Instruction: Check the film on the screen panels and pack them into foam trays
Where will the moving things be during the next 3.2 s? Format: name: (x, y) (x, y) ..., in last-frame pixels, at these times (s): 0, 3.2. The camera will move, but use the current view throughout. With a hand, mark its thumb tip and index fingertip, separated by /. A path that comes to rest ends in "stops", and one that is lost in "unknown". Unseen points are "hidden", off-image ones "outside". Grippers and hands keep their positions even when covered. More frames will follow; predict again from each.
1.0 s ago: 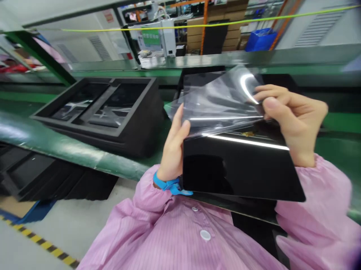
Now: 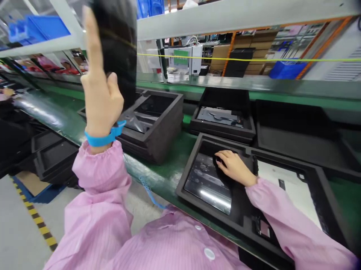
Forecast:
black screen panel with clear film: (115, 52) (152, 112)
black screen panel with clear film: (210, 181) (236, 171)
left hand: (114, 88)/(100, 20) (209, 171)/(203, 141)
right hand: (220, 158)/(216, 155) (264, 222)/(237, 198)

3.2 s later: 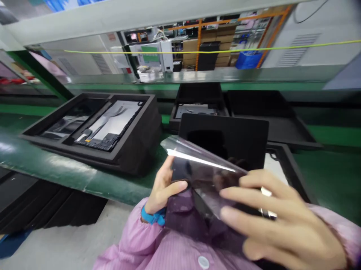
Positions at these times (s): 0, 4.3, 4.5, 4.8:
black screen panel with clear film: (217, 177) (243, 177) (219, 164) (213, 162)
left hand: (190, 181)/(181, 146) (158, 141)/(184, 134) (182, 145)/(185, 134) (168, 145)/(170, 145)
right hand: (252, 236)/(221, 214) (253, 120)/(264, 140) (241, 125)/(247, 137) (277, 192)/(280, 228)

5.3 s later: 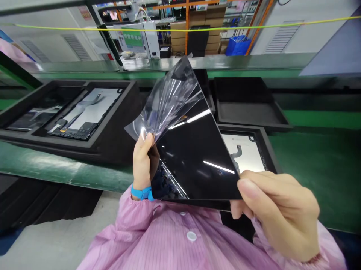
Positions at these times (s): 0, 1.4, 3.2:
black screen panel with clear film: (189, 143) (196, 151) (185, 138)
left hand: (152, 131)/(153, 132) (162, 136)/(157, 117) (156, 113)/(167, 119)
right hand: (241, 178)/(240, 217) (228, 139)/(240, 100) (192, 148)/(188, 143)

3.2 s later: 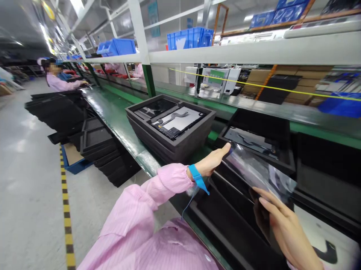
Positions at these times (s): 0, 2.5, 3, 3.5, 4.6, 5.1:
black screen panel with clear film: (178, 121) (179, 124) (179, 121) (177, 121) (202, 97) (200, 95)
black screen panel with clear film: (254, 184) (157, 118) (157, 112) (156, 109) (182, 91) (180, 89)
stack of black foam trays: (170, 129) (173, 133) (173, 130) (170, 132) (189, 108) (187, 105)
right hand: (260, 199)/(251, 190) (190, 166)/(182, 151) (190, 170)/(182, 165) (186, 179)/(188, 175) (183, 189)/(184, 173) (186, 173)/(184, 175)

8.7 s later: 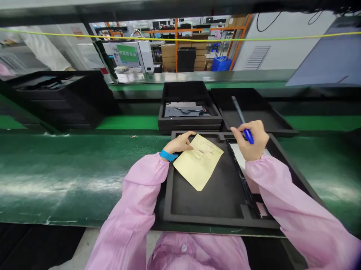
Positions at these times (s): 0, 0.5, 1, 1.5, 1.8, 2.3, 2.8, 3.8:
yellow paper sheet: (199, 161) (215, 160) (207, 158) stops
blue ballpoint pen: (243, 121) (257, 132) (222, 154) (221, 158) (221, 157) (220, 159) (220, 157) (222, 156)
left hand: (193, 150)/(197, 136) (196, 150)/(193, 148) (192, 144)/(189, 145) stops
right hand: (233, 128)/(237, 133) (253, 122)/(248, 129) (199, 154)/(204, 158) (198, 157)/(207, 162) stops

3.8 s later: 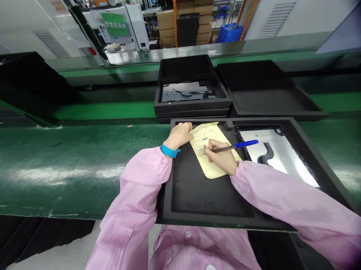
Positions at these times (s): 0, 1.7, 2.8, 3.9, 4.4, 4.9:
black screen panel with clear film: (276, 158) (276, 158) (299, 177) (304, 263) hidden hidden
left hand: (195, 134)/(191, 134) (150, 94)/(149, 99) unknown

